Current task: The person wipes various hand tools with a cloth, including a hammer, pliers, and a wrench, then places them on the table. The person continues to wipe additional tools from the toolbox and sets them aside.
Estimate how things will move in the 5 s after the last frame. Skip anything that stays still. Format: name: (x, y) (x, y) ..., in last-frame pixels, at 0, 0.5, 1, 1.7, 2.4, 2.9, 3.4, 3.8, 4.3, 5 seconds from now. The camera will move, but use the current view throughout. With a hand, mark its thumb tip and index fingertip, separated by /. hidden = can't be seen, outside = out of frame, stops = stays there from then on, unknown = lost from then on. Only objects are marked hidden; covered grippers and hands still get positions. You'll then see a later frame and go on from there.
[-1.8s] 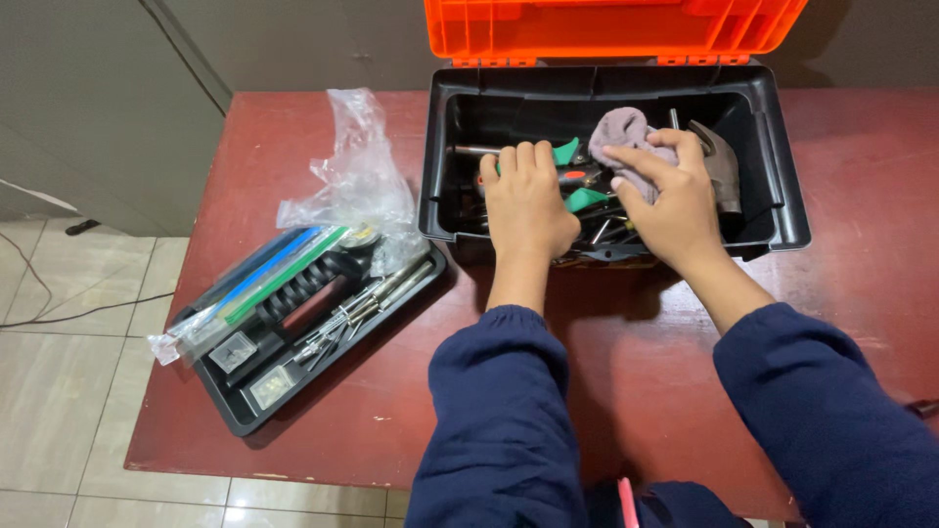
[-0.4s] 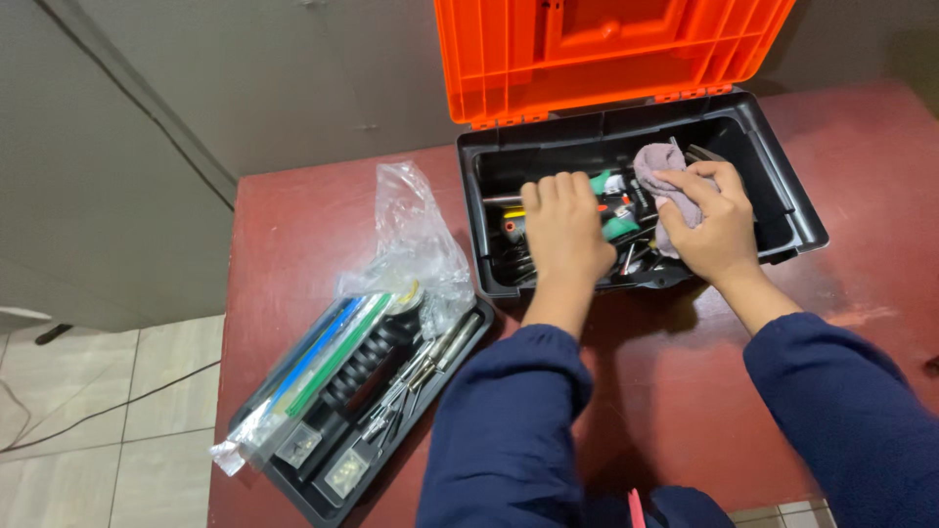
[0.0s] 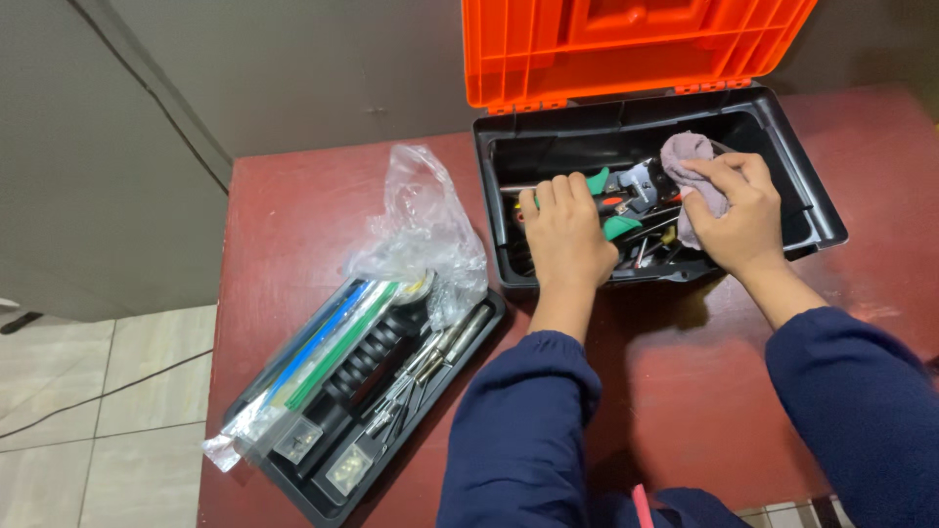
light purple cloth: (690, 169) (684, 173) (682, 177) (697, 168) (695, 167) (680, 184) (678, 183) (690, 176) (666, 187) (674, 187)
right hand: (687, 194)/(687, 171) (676, 213)/(671, 181) (682, 218)/(671, 191) (686, 200)/(685, 171) (685, 198)/(686, 169) (676, 209)/(671, 180) (675, 210)/(671, 183) (682, 204)/(682, 173) (671, 217)/(664, 186) (668, 213)/(666, 184)

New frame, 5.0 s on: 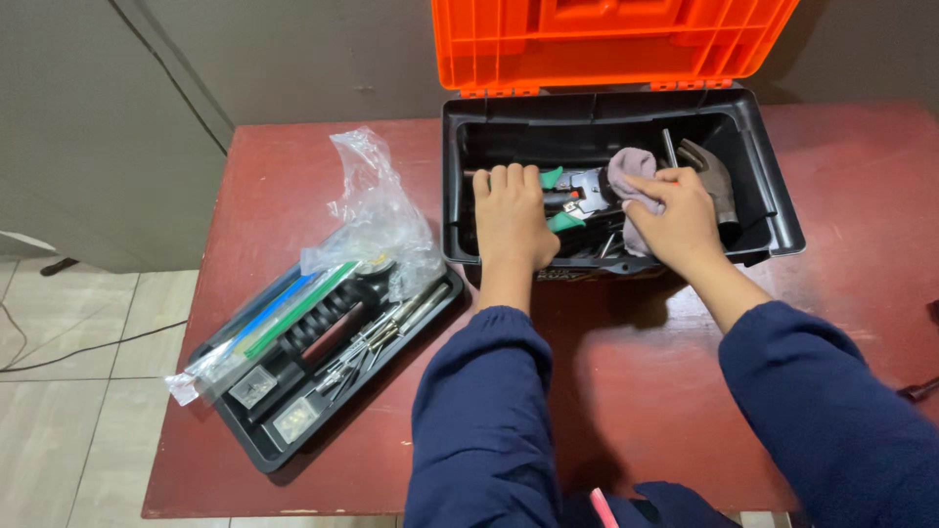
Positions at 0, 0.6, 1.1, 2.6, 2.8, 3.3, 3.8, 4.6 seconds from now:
green-handled crimping pliers: (565, 197) (568, 196) (569, 181) (599, 283) (603, 279) (604, 283) (604, 277) (606, 266)
light purple cloth: (634, 182) (637, 181) (650, 151) (617, 272) (673, 254) (656, 271) (641, 269) (657, 262)
left hand: (533, 232)/(532, 183) (535, 231)/(532, 183) (528, 204)/(537, 155) (593, 326)/(563, 236) (597, 311)/(559, 232) (592, 324)/(562, 236) (597, 317)/(563, 233) (583, 301)/(571, 229)
right hand: (626, 208)/(626, 179) (632, 207)/(633, 176) (639, 194)/(636, 161) (638, 310)/(614, 270) (686, 291)/(666, 250) (669, 300)/(647, 259) (654, 293)/(629, 254) (663, 284)/(638, 252)

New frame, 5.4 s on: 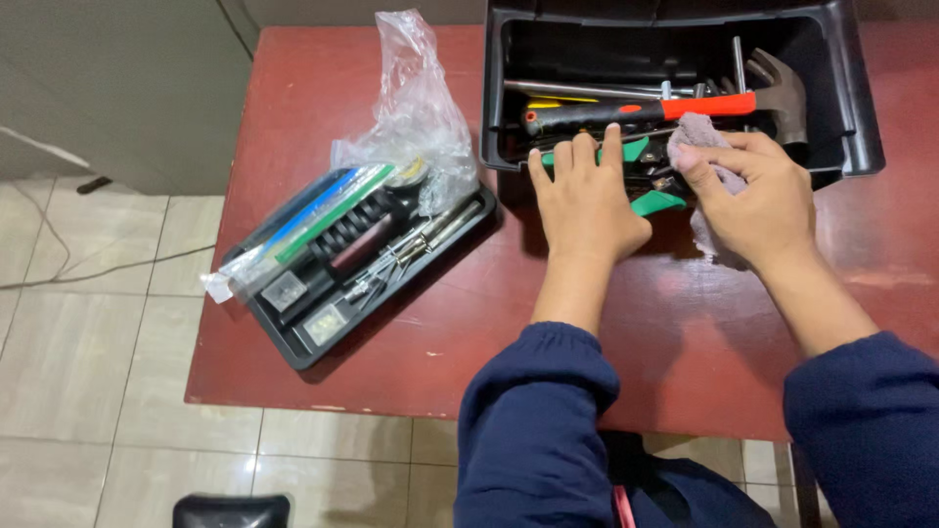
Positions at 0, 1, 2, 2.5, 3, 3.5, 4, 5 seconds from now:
light purple cloth: (703, 161) (728, 158) (743, 181) (727, 161) (727, 168) (678, 188) (722, 174) (676, 196)
right hand: (679, 161)/(689, 147) (721, 163)/(732, 125) (754, 183)/(758, 157) (737, 170)/(725, 150) (739, 179)/(734, 157) (684, 201)/(683, 177) (733, 182)/(728, 162) (669, 207)/(672, 180)

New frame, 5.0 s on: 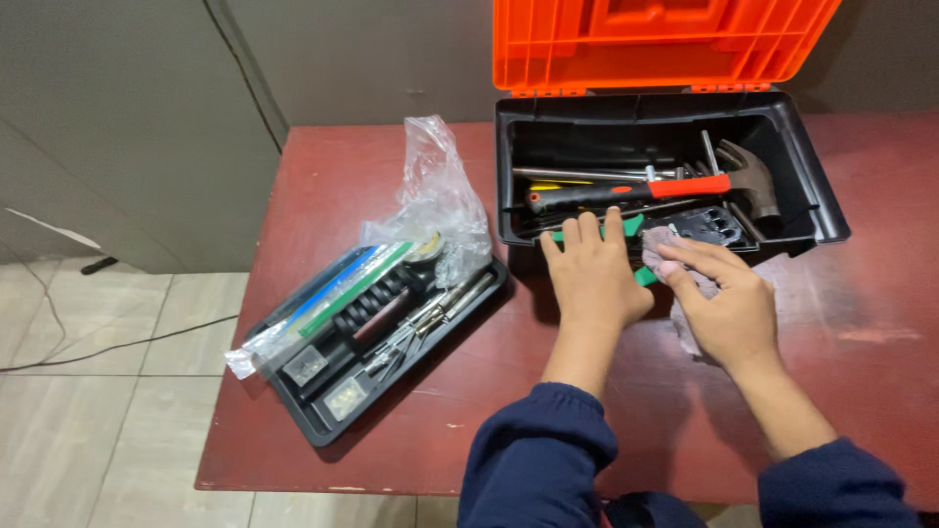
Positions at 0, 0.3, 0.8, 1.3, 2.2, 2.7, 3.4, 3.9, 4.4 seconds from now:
light purple cloth: (671, 260) (670, 263) (720, 243) (695, 233) (667, 232) stops
right hand: (665, 270)/(665, 246) (664, 270)/(663, 248) (719, 251)/(722, 231) (687, 239)/(697, 201) (669, 248)/(662, 215) (670, 250)/(661, 216) stops

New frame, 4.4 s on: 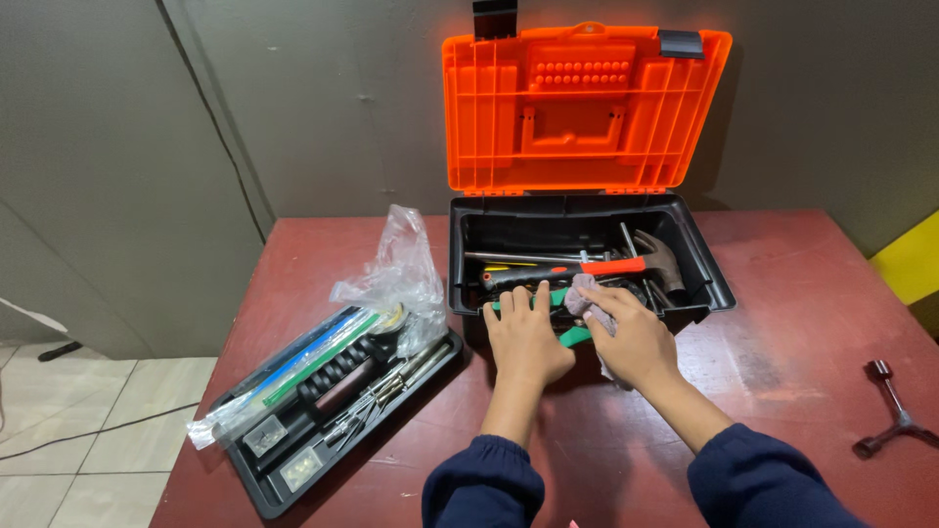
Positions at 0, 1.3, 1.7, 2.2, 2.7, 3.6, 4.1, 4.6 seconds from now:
light purple cloth: (587, 299) (614, 298) (614, 297) (613, 297) (612, 292) (614, 290) (583, 295) (579, 295)
right hand: (590, 318)/(581, 291) (613, 309)/(611, 281) (614, 306)/(611, 282) (612, 307)/(610, 283) (611, 306)/(610, 281) (614, 304)/(612, 279) (587, 309)/(584, 288) (582, 308)/(575, 291)

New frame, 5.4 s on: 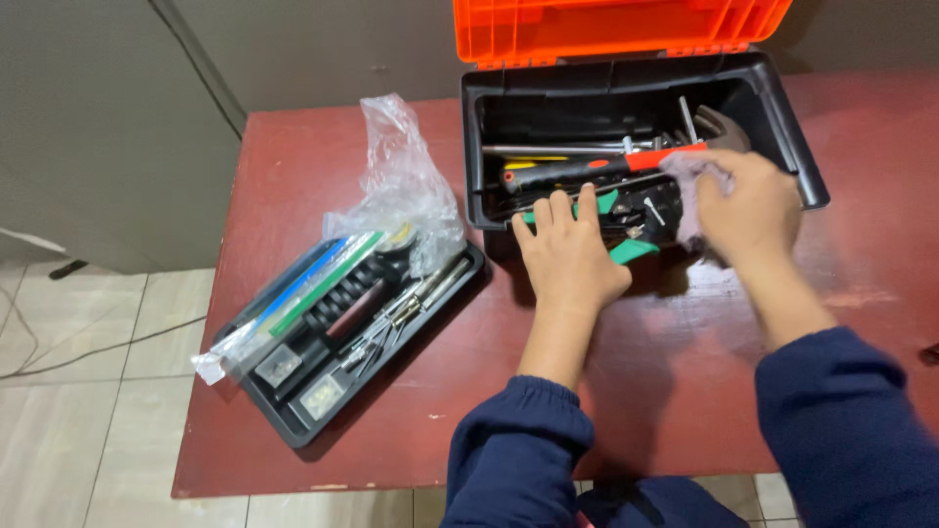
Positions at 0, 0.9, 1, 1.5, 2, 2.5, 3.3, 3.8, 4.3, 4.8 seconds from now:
green-handled crimping pliers: (625, 224) (628, 234) (642, 235) (905, 295) (860, 291) (847, 278) (893, 284) stops
light purple cloth: (690, 182) (736, 233) (776, 240) outside outside outside (917, 244) (734, 153) (700, 167) (706, 164)
claw hammer with orange and black handle: (646, 160) (646, 160) (646, 160) (646, 160) (646, 160) (646, 160) (646, 160) (646, 160) (625, 174) (636, 161)
left hand: (609, 265)/(582, 185) (630, 253)/(593, 196) (650, 250)/(612, 190) (938, 317)/outside (900, 307)/(880, 253) (902, 304)/(867, 244) outside (631, 171)/(599, 150) (577, 187)/(568, 165) (620, 184)/(580, 156)
right hand: (699, 173)/(692, 151) (755, 211)/(754, 186) (791, 216)/(789, 191) outside outside outside (902, 241)/(896, 228) (758, 147)/(747, 131) (707, 157)/(696, 146) (717, 152)/(708, 140)

